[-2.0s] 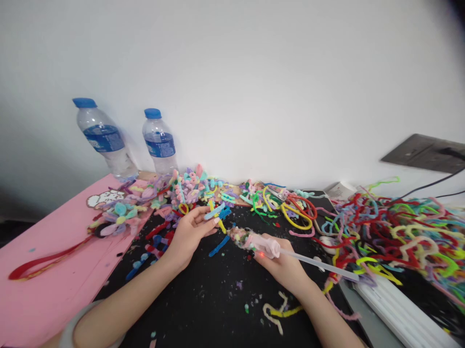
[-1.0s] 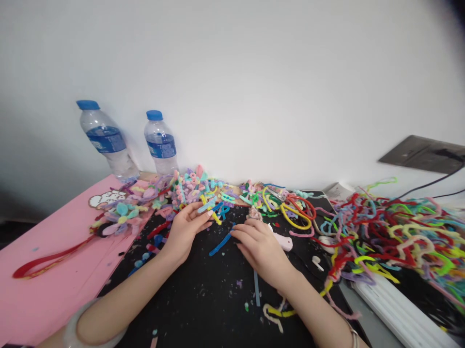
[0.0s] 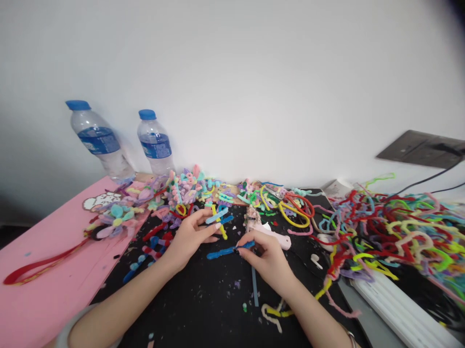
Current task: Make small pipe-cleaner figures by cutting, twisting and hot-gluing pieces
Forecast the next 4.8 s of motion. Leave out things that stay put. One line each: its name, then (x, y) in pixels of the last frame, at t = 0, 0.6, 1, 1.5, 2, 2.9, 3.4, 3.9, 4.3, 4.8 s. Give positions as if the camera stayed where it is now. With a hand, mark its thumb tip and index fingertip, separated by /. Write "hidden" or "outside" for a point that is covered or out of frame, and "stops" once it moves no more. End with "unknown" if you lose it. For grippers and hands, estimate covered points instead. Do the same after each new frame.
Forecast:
yellow pipe-cleaner stem with blue crossbars: (219, 219) (224, 228) stops
left hand: (221, 223)/(217, 213) (227, 232)/(225, 222) (228, 233)/(224, 223) (230, 235)/(226, 226) stops
right hand: (240, 247)/(238, 247) (240, 243)/(241, 242) (240, 242)/(243, 241) (240, 242)/(245, 240) (240, 241)/(243, 237) (240, 243)/(244, 249) (240, 243)/(245, 249) (238, 246)/(243, 255) stops

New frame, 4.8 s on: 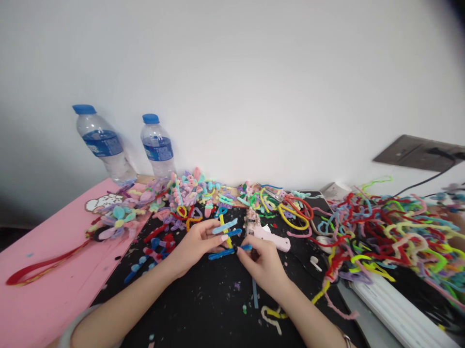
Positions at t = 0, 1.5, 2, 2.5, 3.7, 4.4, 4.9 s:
left hand: (228, 236)/(228, 230) (231, 242)/(227, 229) (231, 242)/(228, 231) (232, 247)/(231, 232) (234, 253)/(236, 227) stops

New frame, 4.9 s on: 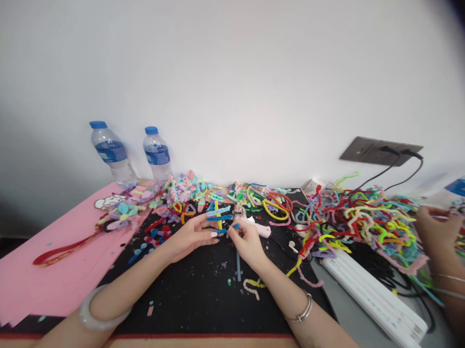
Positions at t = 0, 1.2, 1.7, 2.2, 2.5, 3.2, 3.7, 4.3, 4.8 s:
right hand: (229, 227)/(230, 237) (235, 221)/(235, 236) stops

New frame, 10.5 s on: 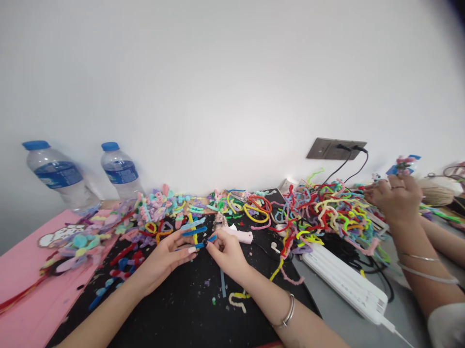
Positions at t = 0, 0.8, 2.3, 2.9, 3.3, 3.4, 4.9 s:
yellow pipe-cleaner stem with blue crossbars: (194, 230) (189, 226) stops
dark blue pipe-cleaner strip: (200, 246) (197, 240) (197, 237) stops
small pastel pipe-cleaner figure: hidden (298, 198) (277, 182) (268, 192) hidden hidden (238, 196)
lavender pipe cleaner: hidden hidden hidden hidden (274, 196) (265, 185) hidden
left hand: (194, 246)/(197, 228) (191, 240)/(192, 226) (189, 238)/(190, 225) stops
right hand: (208, 243)/(209, 246) (217, 235)/(214, 239) (289, 187)/(286, 176) (269, 193)/(263, 185) (275, 183)/(273, 184) (279, 175)/(276, 176) (236, 193)/(238, 198)

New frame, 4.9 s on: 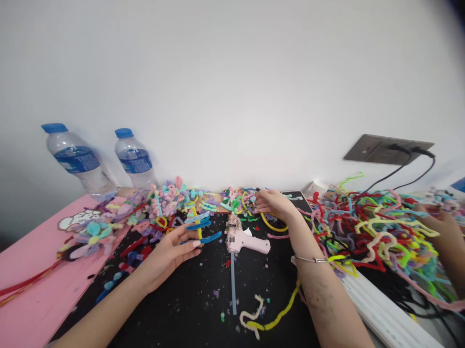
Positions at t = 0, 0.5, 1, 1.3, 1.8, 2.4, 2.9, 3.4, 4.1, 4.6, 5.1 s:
yellow pipe-cleaner stem with blue crossbars: (198, 224) (198, 225) (198, 225) (198, 224) (199, 225) (199, 226) (201, 229) (210, 238) (214, 248) (206, 247) (199, 246)
dark blue pipe-cleaner strip: (205, 241) (205, 241) (205, 241) (205, 240) (205, 241) (205, 242) (206, 245) (211, 256) (211, 268) (206, 265) (200, 262)
left hand: (198, 241)/(200, 223) (199, 240)/(201, 225) (199, 240)/(201, 225) (198, 240)/(200, 225) (198, 241)/(200, 224) (200, 241)/(201, 226) (203, 245)/(204, 229) (207, 256)/(210, 239) (187, 226)/(191, 223) (173, 221)/(176, 216) (187, 227)/(186, 219)
right hand: (254, 194)/(255, 200) (258, 199)/(259, 194) (259, 199)/(258, 195) (260, 196)/(260, 193) (259, 198)/(262, 194) (279, 185)/(278, 191) (219, 241)/(221, 244) (222, 246)/(223, 249) (229, 245)/(231, 258) (223, 247)/(219, 256) (218, 243)/(217, 242)

